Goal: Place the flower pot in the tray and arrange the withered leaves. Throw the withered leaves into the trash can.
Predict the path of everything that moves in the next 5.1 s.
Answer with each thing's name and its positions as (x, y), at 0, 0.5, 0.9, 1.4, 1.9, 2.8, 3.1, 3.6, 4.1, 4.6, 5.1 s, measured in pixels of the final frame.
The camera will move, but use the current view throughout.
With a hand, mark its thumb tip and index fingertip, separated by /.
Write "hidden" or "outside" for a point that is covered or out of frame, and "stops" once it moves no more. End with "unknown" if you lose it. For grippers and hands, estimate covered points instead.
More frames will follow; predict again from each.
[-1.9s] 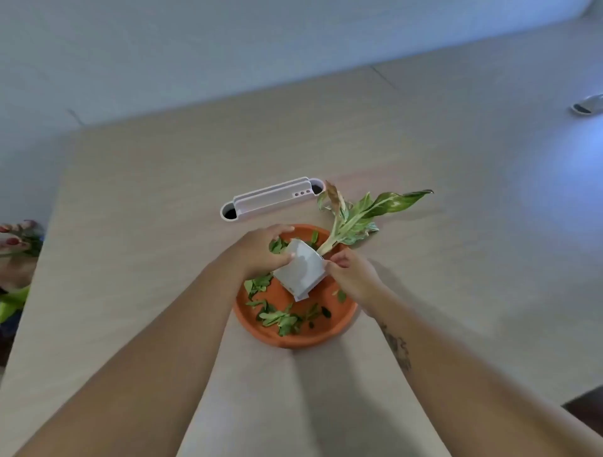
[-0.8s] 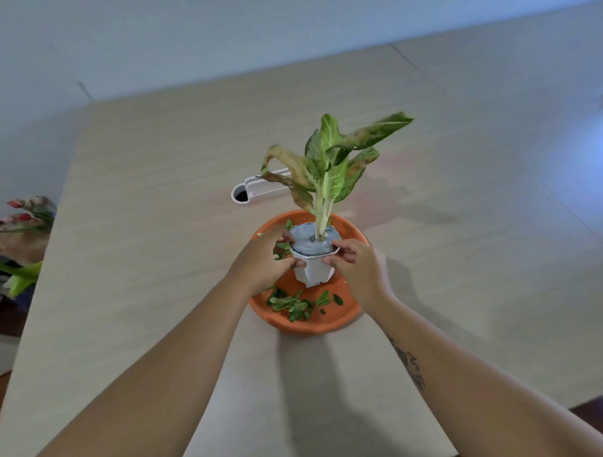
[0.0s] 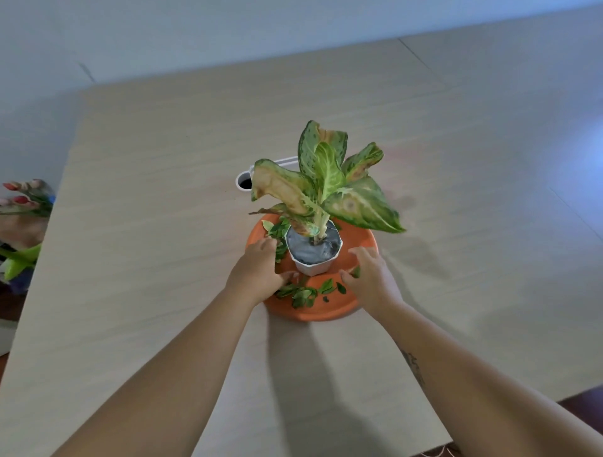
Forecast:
bunch of green leaves: (298, 295) (300, 290) (301, 290) (304, 292) (299, 290) (291, 275) (298, 279) (282, 296) (179, 382) outside outside
small bunch of green leaves: (329, 287) (329, 287) (328, 289) (326, 292) (322, 292) (338, 272) (335, 270) (316, 279) (215, 342) outside outside
left hand: (298, 273)/(278, 241) (304, 302)/(299, 272) (308, 303)/(300, 264) (312, 306)/(306, 274) (302, 301)/(305, 272) (296, 279)/(293, 275) (302, 287)/(302, 283) (292, 301)/(294, 297) (180, 396)/(184, 385) outside outside
right hand: (342, 272)/(350, 250) (330, 291)/(325, 272) (332, 298)/(337, 289) (324, 304)/(316, 283) (315, 306)/(311, 284) (330, 280)/(330, 277) (332, 279)/(327, 276) (318, 288)/(316, 286) (208, 366)/(207, 363) outside outside

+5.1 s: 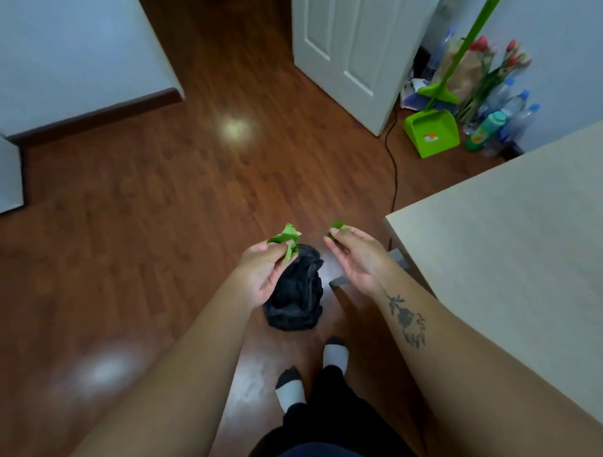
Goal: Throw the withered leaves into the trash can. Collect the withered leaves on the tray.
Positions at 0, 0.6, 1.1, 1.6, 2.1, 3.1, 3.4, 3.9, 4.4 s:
bunch of green leaves: (287, 238) (282, 273) (286, 289) (286, 289) (286, 289) hidden hidden hidden hidden
small bunch of green leaves: (336, 228) (305, 269) (291, 291) (291, 291) (291, 291) hidden hidden hidden hidden
left hand: (292, 241)/(295, 238) (283, 270)/(284, 268) (275, 280)/(280, 279) (273, 245)/(277, 250) (319, 181)/(313, 150) outside outside outside outside
right hand: (331, 231)/(333, 229) (298, 269)/(298, 266) (299, 275)/(296, 272) (303, 234)/(298, 239) (373, 175)/(379, 158) outside outside outside outside

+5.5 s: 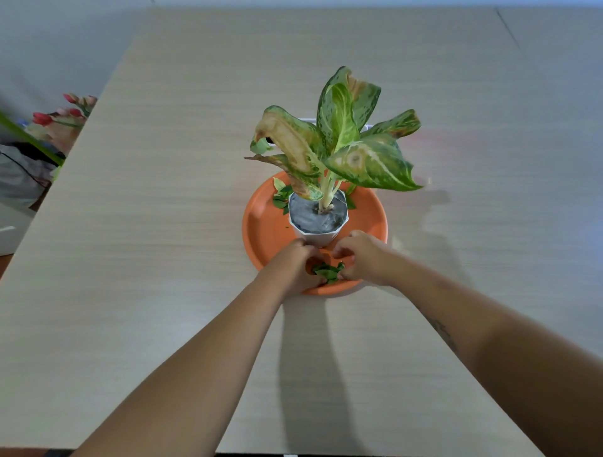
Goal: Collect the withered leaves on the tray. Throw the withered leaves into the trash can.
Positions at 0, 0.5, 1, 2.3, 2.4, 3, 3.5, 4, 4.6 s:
pinch of green leaf scraps: (321, 271) (316, 271) (309, 267) (292, 254) (289, 251) (232, 264) (14, 398) outside outside
small clump of green leaves: (334, 271) (331, 271) (330, 268) (326, 268) (328, 258) (293, 265) (86, 359) outside outside
left hand: (320, 280)/(324, 260) (305, 273)/(308, 266) (306, 273)/(309, 266) (287, 257)/(288, 255) (285, 256)/(285, 255) (231, 271)/(231, 266) (32, 401)/(36, 394) outside outside
right hand: (342, 275)/(334, 257) (337, 273)/(332, 262) (332, 271)/(327, 268) (332, 263)/(331, 272) (333, 256)/(329, 260) (286, 260)/(283, 261) (82, 357)/(74, 362) outside outside

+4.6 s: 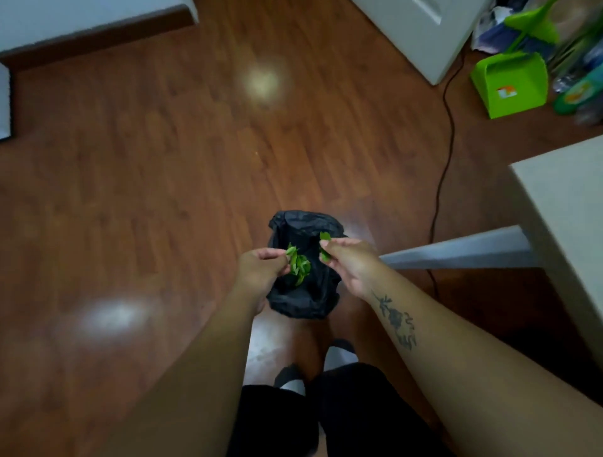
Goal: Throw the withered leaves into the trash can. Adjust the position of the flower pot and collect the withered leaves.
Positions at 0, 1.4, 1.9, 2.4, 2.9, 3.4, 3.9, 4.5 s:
left hand: (286, 259)/(289, 258) (351, 145)/(345, 108) outside unknown
right hand: (320, 244)/(323, 246) (467, 139)/(455, 129) unknown

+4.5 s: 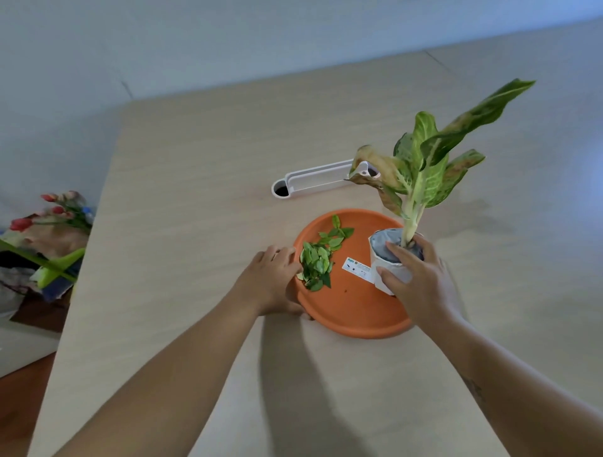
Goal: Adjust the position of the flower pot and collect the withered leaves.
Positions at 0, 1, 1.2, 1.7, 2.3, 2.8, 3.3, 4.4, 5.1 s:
potted plant in white pot: (396, 253) (392, 247) (382, 244) (341, 241) (338, 250) stops
round orange tray: (359, 274) (359, 279) (344, 276) (341, 282) stops
bunch of green leaf sprigs: (318, 259) (318, 259) (318, 259) (318, 259) (331, 314) (329, 307) (323, 305) (323, 297) (250, 371)
bunch of dark green leaves: (317, 277) (317, 277) (317, 277) (317, 277) (317, 277) (360, 315) (355, 312) (387, 291) (303, 367)
left hand: (310, 313)/(301, 264) (330, 337)/(309, 285) (337, 344)/(310, 317) (321, 352)/(292, 314) (331, 319)/(309, 277) (325, 315)/(331, 301) (324, 315)/(328, 300) (325, 299)/(321, 291) (251, 374)/(250, 368)
right hand: (383, 270)/(390, 245) (380, 262)/(387, 236) (370, 259)/(378, 236) (329, 263)/(335, 236) (351, 292)/(363, 272) (364, 314)/(353, 304) (352, 316)/(343, 306) (367, 284)/(361, 281) (291, 346)/(296, 346)

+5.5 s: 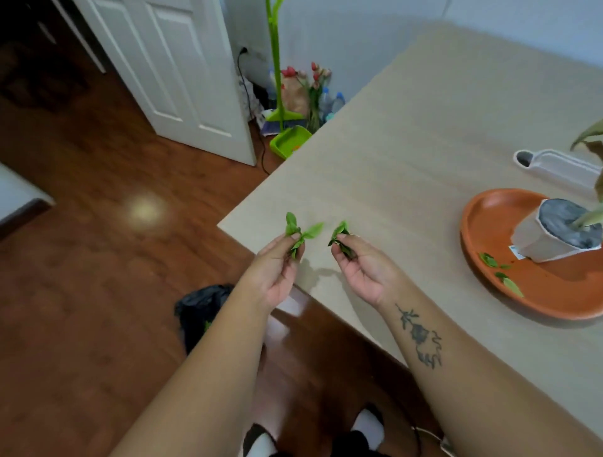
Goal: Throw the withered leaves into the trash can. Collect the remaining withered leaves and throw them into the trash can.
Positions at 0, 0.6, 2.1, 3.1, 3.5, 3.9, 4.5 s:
bunch of green leaf sprigs: (299, 233) (124, 280) (186, 325) hidden hidden hidden hidden
bunch of dark green leaves: (341, 238) (152, 258) (191, 323) hidden hidden hidden hidden
left hand: (300, 235)/(301, 227) (119, 282)/(126, 275) (176, 318)/(178, 321) (241, 247)/(241, 230) (392, 251)/(393, 234) (479, 253)/(480, 241) (479, 256)/(484, 255)
right hand: (338, 236)/(340, 234) (154, 259)/(151, 255) (197, 298)/(192, 299) (312, 237)/(317, 228) (465, 282)/(465, 274) (504, 287)/(506, 259) (509, 283)/(511, 283)

